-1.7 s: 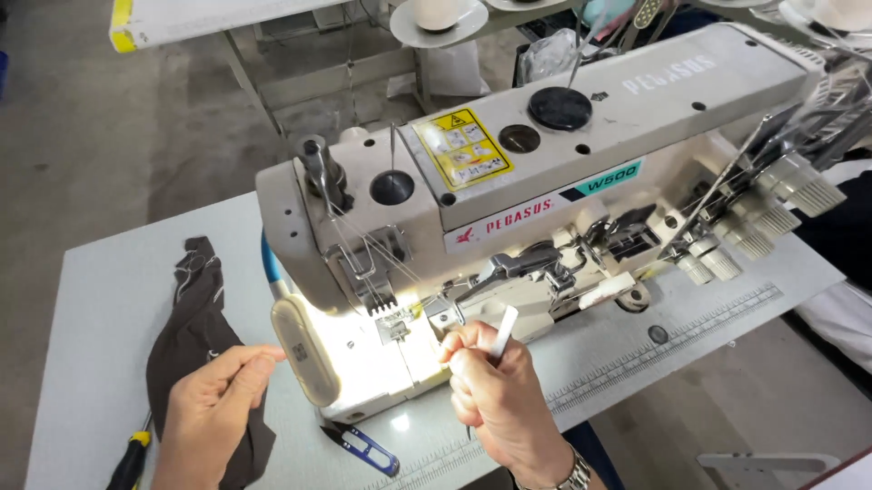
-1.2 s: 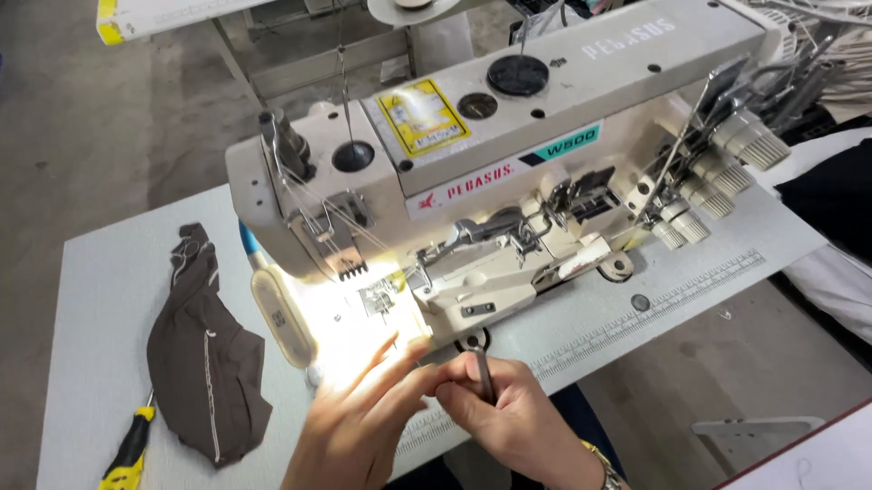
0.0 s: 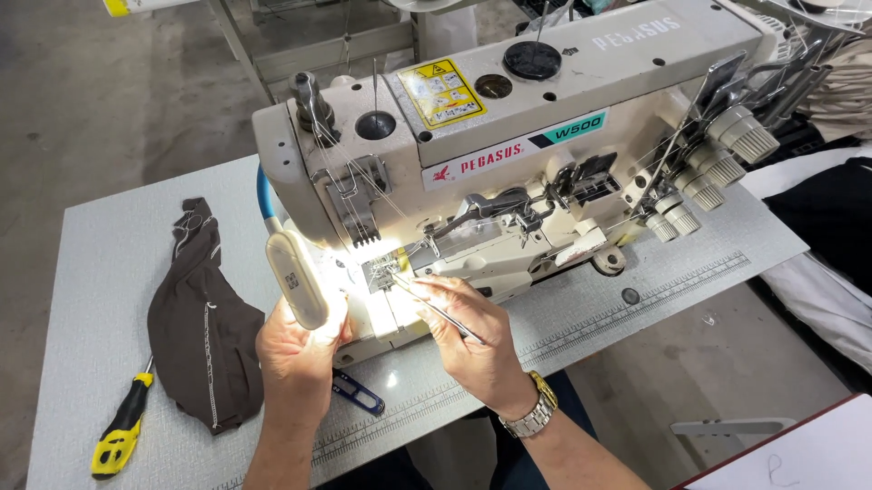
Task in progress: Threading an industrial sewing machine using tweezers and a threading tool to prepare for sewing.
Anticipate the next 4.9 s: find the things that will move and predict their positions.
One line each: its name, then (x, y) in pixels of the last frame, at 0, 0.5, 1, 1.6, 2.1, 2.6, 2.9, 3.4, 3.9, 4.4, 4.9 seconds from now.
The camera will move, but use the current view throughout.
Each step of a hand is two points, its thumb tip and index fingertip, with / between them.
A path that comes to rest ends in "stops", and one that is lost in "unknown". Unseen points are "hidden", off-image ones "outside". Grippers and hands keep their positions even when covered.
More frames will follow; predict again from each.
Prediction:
metal tweezers: (441, 312) (445, 314) (477, 320) (508, 329) (532, 335) (505, 297) (501, 328) (440, 346) (479, 327) (480, 321) (470, 325)
blue thread snips: (353, 391) (353, 391) (353, 391) (420, 377) (501, 360) (492, 295) (477, 343) (408, 336) (446, 337) (457, 318) (449, 321)
left hand: (345, 308)/(340, 298) (347, 309)/(340, 294) (347, 310)/(339, 291) (367, 335)/(345, 379) (418, 362)/(422, 365) (378, 305)/(375, 300) (379, 295)/(368, 319) (380, 303)/(380, 315) (389, 307)/(396, 311) (401, 330)/(405, 317) (404, 348)/(402, 377)
right hand: (417, 312)/(412, 288) (420, 312)/(414, 296) (450, 321)/(448, 296) (378, 394)/(374, 393) (506, 324)/(458, 323) (455, 295)/(446, 312) (481, 311)/(445, 337) (411, 317)/(385, 356) (434, 312)/(414, 329) (421, 317)/(433, 337) (419, 323)/(415, 341)

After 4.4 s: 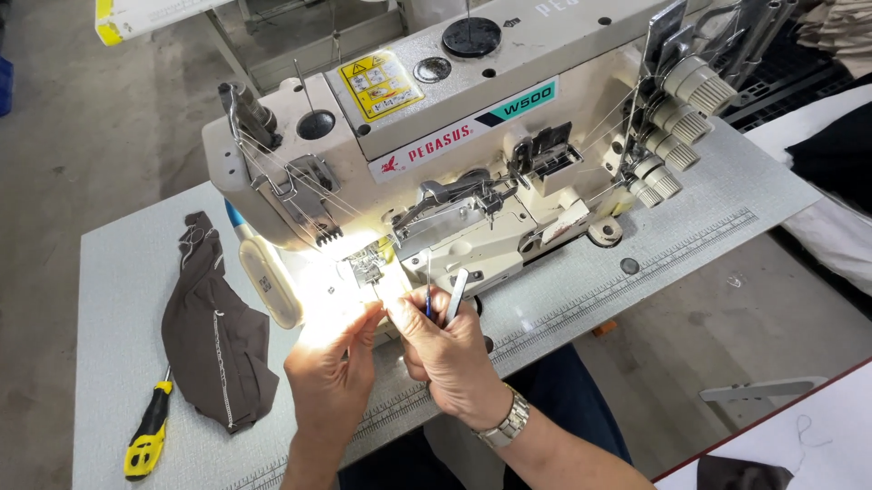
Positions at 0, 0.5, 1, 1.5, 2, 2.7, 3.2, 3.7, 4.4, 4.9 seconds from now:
metal tweezers: (452, 305) (447, 309) (461, 290) (431, 328) (447, 318) (452, 288) (426, 335) (416, 323) (375, 397) (392, 377)
blue thread snips: (428, 304) (425, 307) (436, 302) (382, 331) (412, 312) (432, 287) (395, 353) (390, 347) (380, 360) (373, 370)
left hand: (374, 320)/(377, 307) (383, 338)/(383, 365) (352, 306)/(362, 314) (362, 316)/(372, 334) (365, 317)/(374, 318) (373, 305)/(375, 299) (363, 284)/(374, 294) (368, 299)/(368, 310) (355, 315)/(363, 330) (291, 326)/(306, 342)
right hand: (393, 306)/(407, 324) (397, 312)/(394, 329) (437, 280)/(420, 288) (389, 329)/(378, 359) (411, 308)/(397, 348) (401, 288)/(394, 294) (389, 326)/(369, 354) (386, 308)/(386, 347) (393, 374)/(395, 368) (423, 353)/(428, 369)

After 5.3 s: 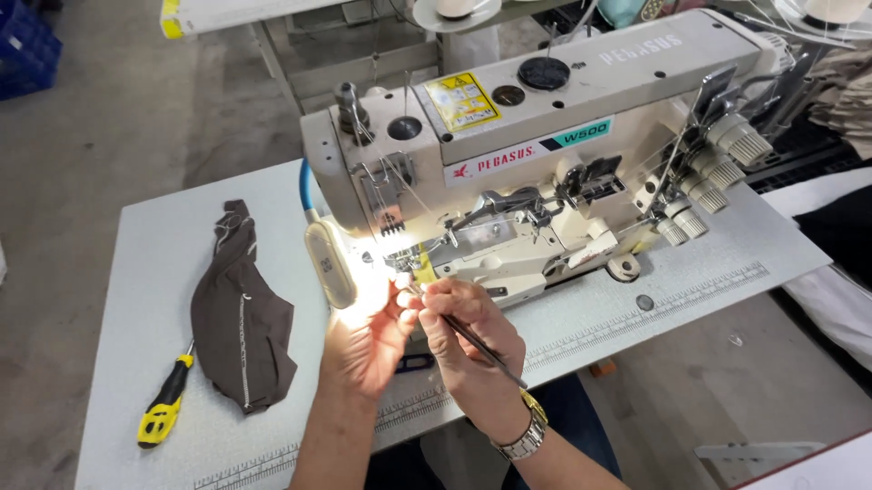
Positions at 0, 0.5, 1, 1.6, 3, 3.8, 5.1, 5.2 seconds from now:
metal tweezers: (470, 336) (452, 330) (455, 343) (452, 330) (472, 294) (476, 291) (473, 274) (473, 274)
left hand: (384, 280)/(382, 267) (383, 277)/(379, 261) (373, 279)/(367, 250) (336, 308)/(335, 285) (392, 270)/(383, 267) (397, 265)/(386, 263) (394, 270)/(378, 275) (399, 272)/(382, 276)
right hand: (427, 319)/(428, 309) (407, 314)/(412, 291) (402, 318)/(409, 295) (413, 315)/(416, 296) (438, 277)/(441, 274) (442, 278)/(444, 269) (449, 270)/(440, 259) (447, 271)/(440, 258)

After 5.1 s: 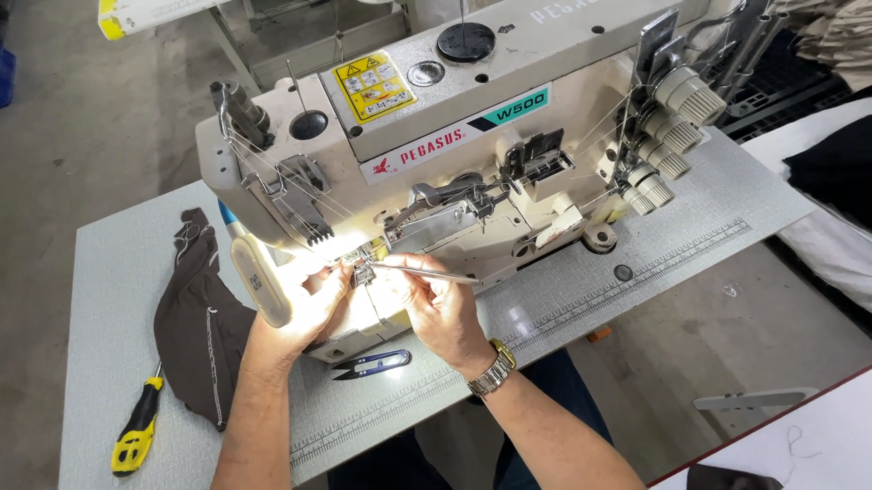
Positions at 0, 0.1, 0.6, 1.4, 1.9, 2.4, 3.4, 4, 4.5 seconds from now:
metal tweezers: (425, 272) (423, 273) (423, 271) (425, 271) (427, 271) (425, 271) (425, 271) (430, 266) (421, 325)
left hand: (350, 272)/(335, 279) (355, 274)/(338, 280) (360, 272)/(343, 277) (357, 271)/(339, 277) (359, 272)/(344, 277) (357, 271)/(342, 274) (363, 274)/(347, 278) (327, 275)/(310, 262) (352, 323)/(357, 312)
right hand: (398, 271)/(388, 260) (396, 272)/(387, 259) (398, 271)/(390, 258) (396, 270)/(389, 257) (398, 271)/(390, 260) (393, 271)/(387, 258) (392, 268)/(387, 254) (399, 266)/(391, 257) (370, 328)/(366, 318)

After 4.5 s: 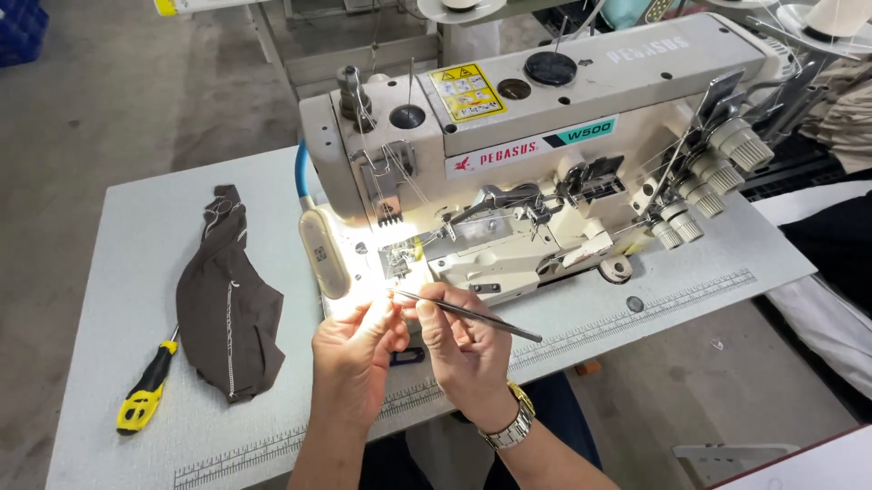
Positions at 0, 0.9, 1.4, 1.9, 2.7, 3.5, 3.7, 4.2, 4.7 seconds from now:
metal tweezers: (470, 314) (454, 344) (445, 348) (444, 347) (462, 315) (462, 288) stops
left hand: (395, 307)/(400, 298) (406, 283)/(397, 268) (399, 281)/(386, 260) (395, 278)/(387, 264) (392, 290)/(384, 276) (364, 267)/(364, 250) (383, 274)/(368, 262) (390, 270)/(376, 269) (395, 265)/(380, 270)
right hand: (424, 310)/(417, 301) (421, 323)/(429, 298) (410, 318)/(423, 296) (406, 316)/(414, 297) (427, 300)/(422, 285) (431, 281)/(434, 267) (433, 274)/(435, 261) stops

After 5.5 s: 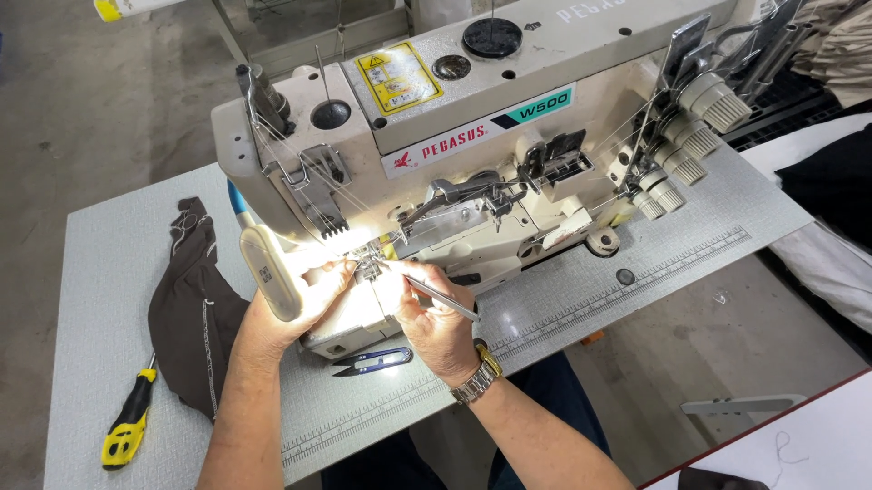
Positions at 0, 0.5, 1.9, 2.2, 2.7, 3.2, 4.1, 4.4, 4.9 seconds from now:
metal tweezers: (432, 291) (435, 292) (429, 293) (429, 293) (429, 292) (428, 291) (434, 277) stops

